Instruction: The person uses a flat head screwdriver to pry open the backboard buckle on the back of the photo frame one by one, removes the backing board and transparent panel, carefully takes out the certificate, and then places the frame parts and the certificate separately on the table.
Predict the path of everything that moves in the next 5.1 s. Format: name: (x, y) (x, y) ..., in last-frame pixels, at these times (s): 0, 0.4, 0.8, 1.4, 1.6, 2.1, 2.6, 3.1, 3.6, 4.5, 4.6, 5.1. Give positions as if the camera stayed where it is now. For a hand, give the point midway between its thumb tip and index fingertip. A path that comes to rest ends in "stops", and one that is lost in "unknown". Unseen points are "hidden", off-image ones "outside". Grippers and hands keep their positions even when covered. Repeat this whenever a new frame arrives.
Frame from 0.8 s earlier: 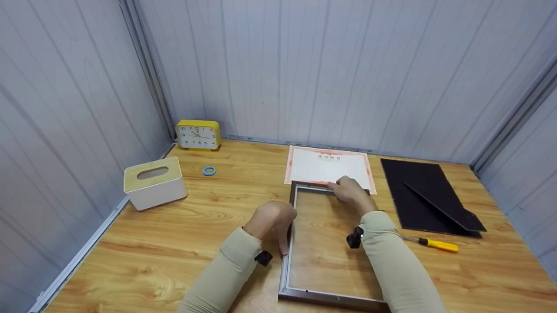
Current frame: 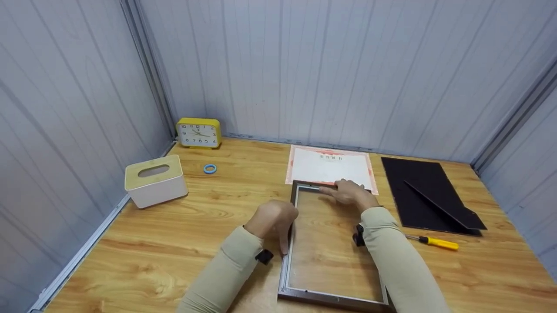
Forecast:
left hand: (282, 240) (282, 241) (282, 240) (283, 241) (282, 241) (285, 238) (290, 233) (292, 234) (290, 231) (292, 222) stops
right hand: (324, 186) (324, 186) (325, 186) (326, 187) (328, 179) (373, 217) (374, 245) (373, 242) (370, 231) (367, 235) stops

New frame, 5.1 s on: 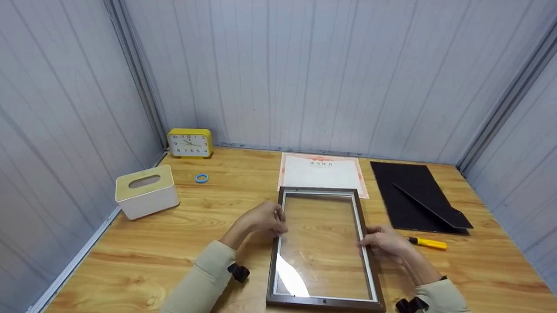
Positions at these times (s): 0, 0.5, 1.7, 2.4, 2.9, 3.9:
transparent panel: (321, 243) (323, 243) (274, 194) (243, 178) (245, 197) (245, 201)
left hand: (283, 226) (285, 223) (251, 163) (210, 168) (220, 181) (233, 187)

